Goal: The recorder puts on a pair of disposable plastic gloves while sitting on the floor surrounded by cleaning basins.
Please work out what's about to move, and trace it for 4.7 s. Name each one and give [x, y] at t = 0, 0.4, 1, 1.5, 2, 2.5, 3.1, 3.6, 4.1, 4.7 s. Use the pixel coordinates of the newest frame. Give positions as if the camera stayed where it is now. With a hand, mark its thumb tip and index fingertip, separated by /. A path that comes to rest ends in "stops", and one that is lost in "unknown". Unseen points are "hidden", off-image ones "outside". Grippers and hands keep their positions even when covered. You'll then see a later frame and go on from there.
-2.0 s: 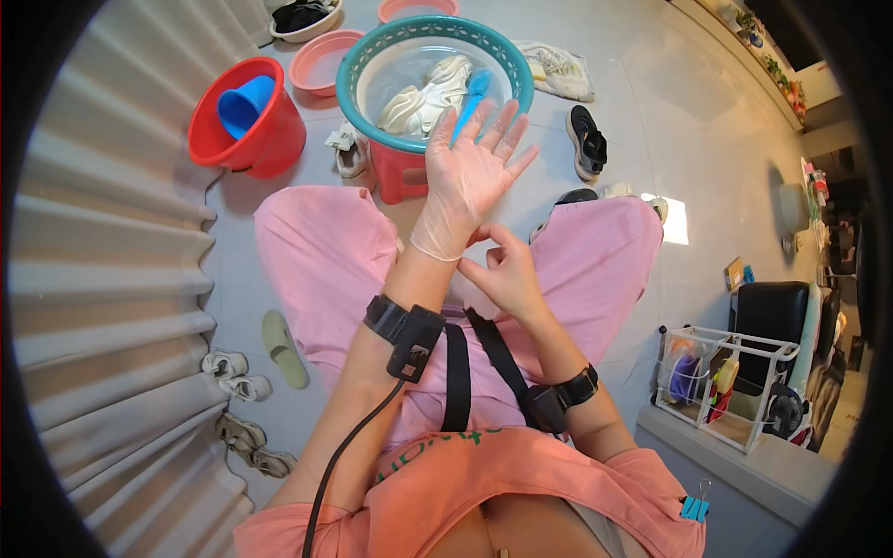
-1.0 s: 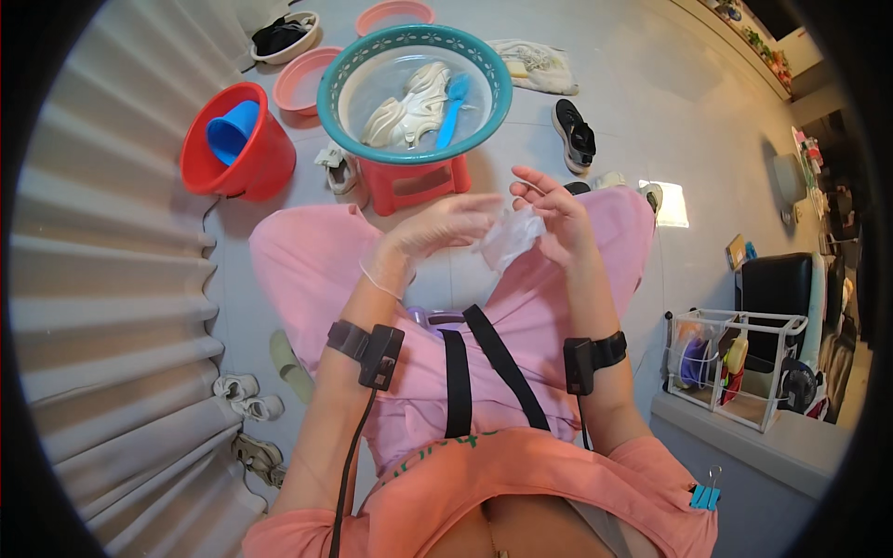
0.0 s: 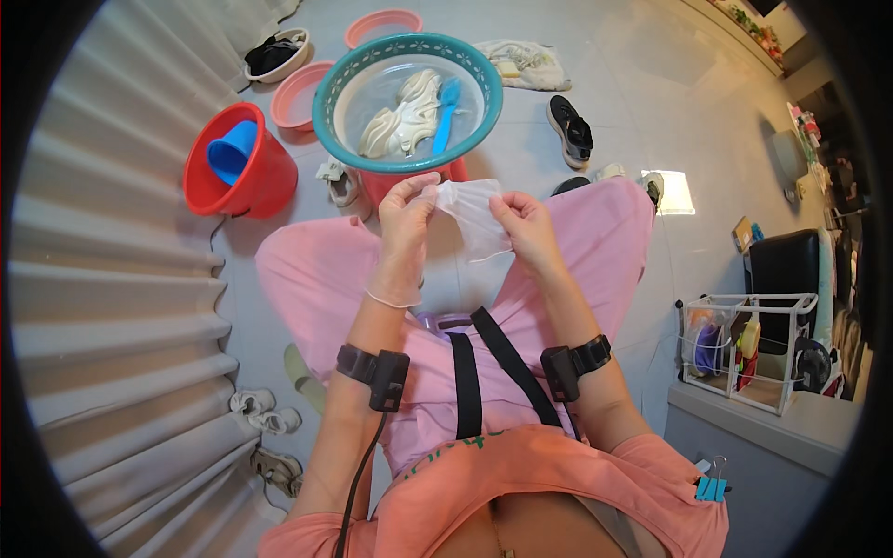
clear disposable glove: [474, 213] [482, 227] [498, 202] [486, 206] [510, 193] [477, 203] [480, 216] [526, 187] [512, 237] [494, 217]
left hand: [430, 186]/[431, 175] [442, 196]/[462, 204] [390, 164]/[385, 152] [435, 186]/[426, 174] [486, 194]/[502, 184] [467, 174]/[479, 169] [466, 181]/[483, 190] [396, 155]/[476, 175] [382, 161]/[480, 177] [490, 212]/[480, 203]
right hand: [491, 199]/[488, 205] [498, 220]/[497, 200] [549, 208]/[541, 211] [517, 227]/[518, 219] [547, 157]/[537, 159] [502, 190]/[494, 177] [507, 204]/[509, 177] [573, 176]/[568, 168] [523, 191]/[505, 195] [494, 204]/[494, 198]

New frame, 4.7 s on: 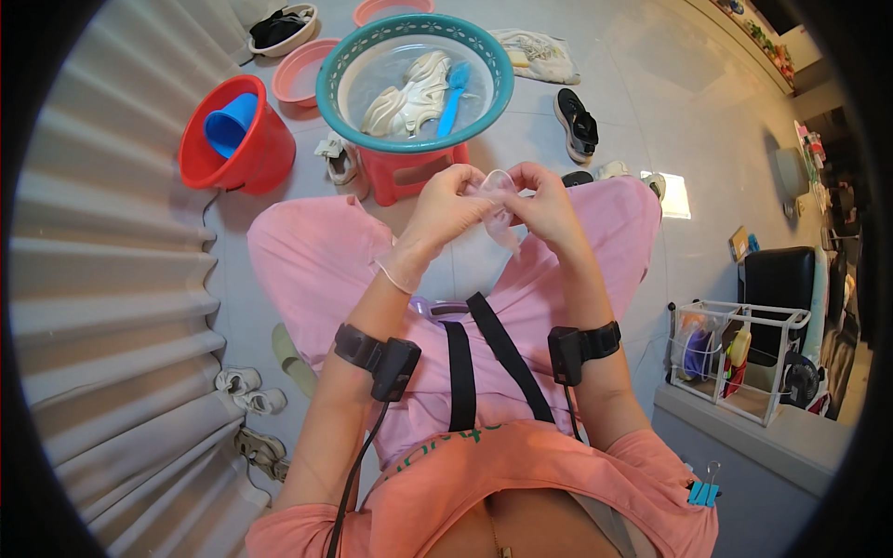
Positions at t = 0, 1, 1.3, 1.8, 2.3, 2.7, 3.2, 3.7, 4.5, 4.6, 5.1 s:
clear disposable glove: [498, 204] [471, 172] [487, 172] [495, 193] [500, 193] [485, 189] [488, 187] [470, 184] [475, 186] stops
left hand: [495, 199]/[485, 189] [495, 203]/[487, 191] [479, 193]/[472, 177] [496, 217]/[492, 198] [512, 211]/[509, 210] [505, 205]/[491, 206] [478, 190]/[469, 189] [487, 185]/[478, 184] [509, 206]/[507, 191] [509, 209]/[507, 192] [505, 209]/[501, 201]
right hand: [499, 191]/[499, 185] [508, 199]/[484, 171] [519, 193]/[487, 166] [500, 194]/[498, 195] [523, 181]/[513, 182] [499, 180]/[482, 185] [497, 192]/[489, 183] [503, 196]/[491, 187] [502, 186]/[493, 187] [500, 186]/[491, 187] [511, 182]/[482, 188]

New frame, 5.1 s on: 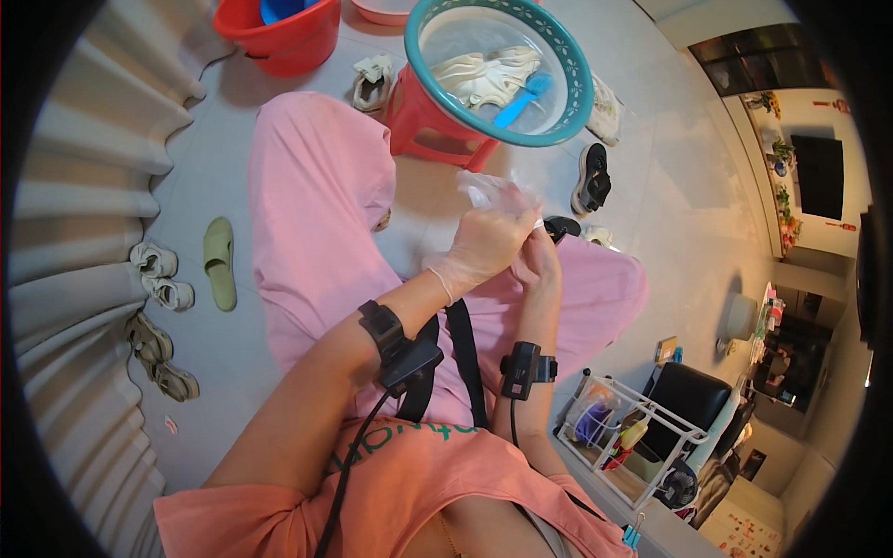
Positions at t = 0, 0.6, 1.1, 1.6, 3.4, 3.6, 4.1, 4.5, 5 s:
clear disposable glove: [505, 195] [519, 190] [545, 196] [548, 197] [561, 182] [558, 186] [522, 172] [529, 183] [531, 198]
left hand: [527, 228]/[529, 219] [507, 219]/[502, 209] [538, 231]/[532, 230] [547, 237]/[539, 238] [543, 197]/[546, 172] [544, 186]/[552, 174] [513, 187]/[517, 186] [515, 195]/[519, 183] [499, 163]/[501, 152]
right hand: [537, 205]/[507, 193] [550, 196]/[528, 174] [584, 203]/[554, 172] [592, 209]/[559, 173] [547, 175]/[568, 154] [551, 174]/[547, 157] [529, 159]/[500, 148] [549, 174]/[499, 158] [584, 189]/[521, 169]

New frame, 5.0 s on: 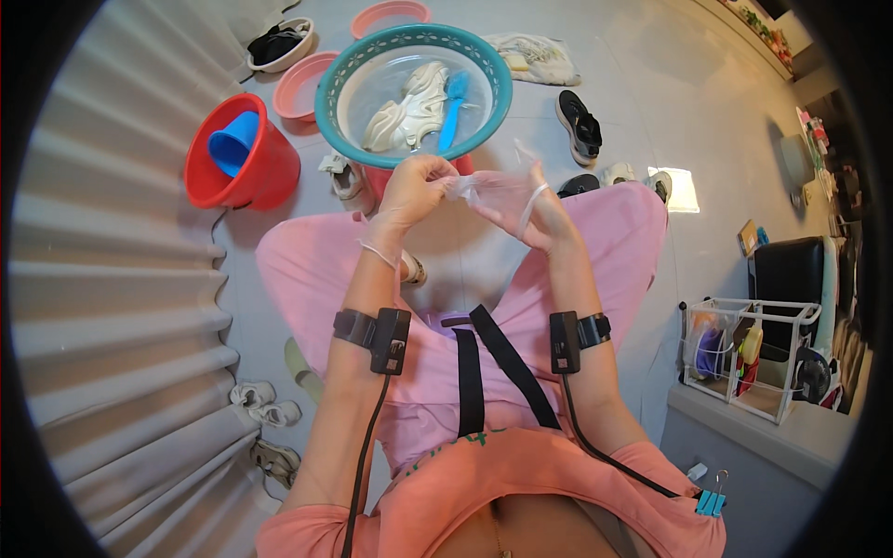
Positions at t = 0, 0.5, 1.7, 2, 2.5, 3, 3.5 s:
clear disposable glove: [500, 193] [500, 202] [507, 172] [502, 175] [494, 164] [473, 164] [468, 179]
left hand: [455, 182]/[453, 171] [449, 178]/[447, 171] [504, 221]/[499, 198] [492, 228]/[491, 201] [487, 179]/[482, 169] [472, 194]/[478, 196] [465, 208]/[465, 192]
right hand: [537, 153]/[474, 175] [544, 156]/[463, 175] [503, 165]/[496, 148] [505, 167]/[484, 159] [496, 157]/[483, 143] [475, 146]/[453, 147] [474, 152]/[441, 154]

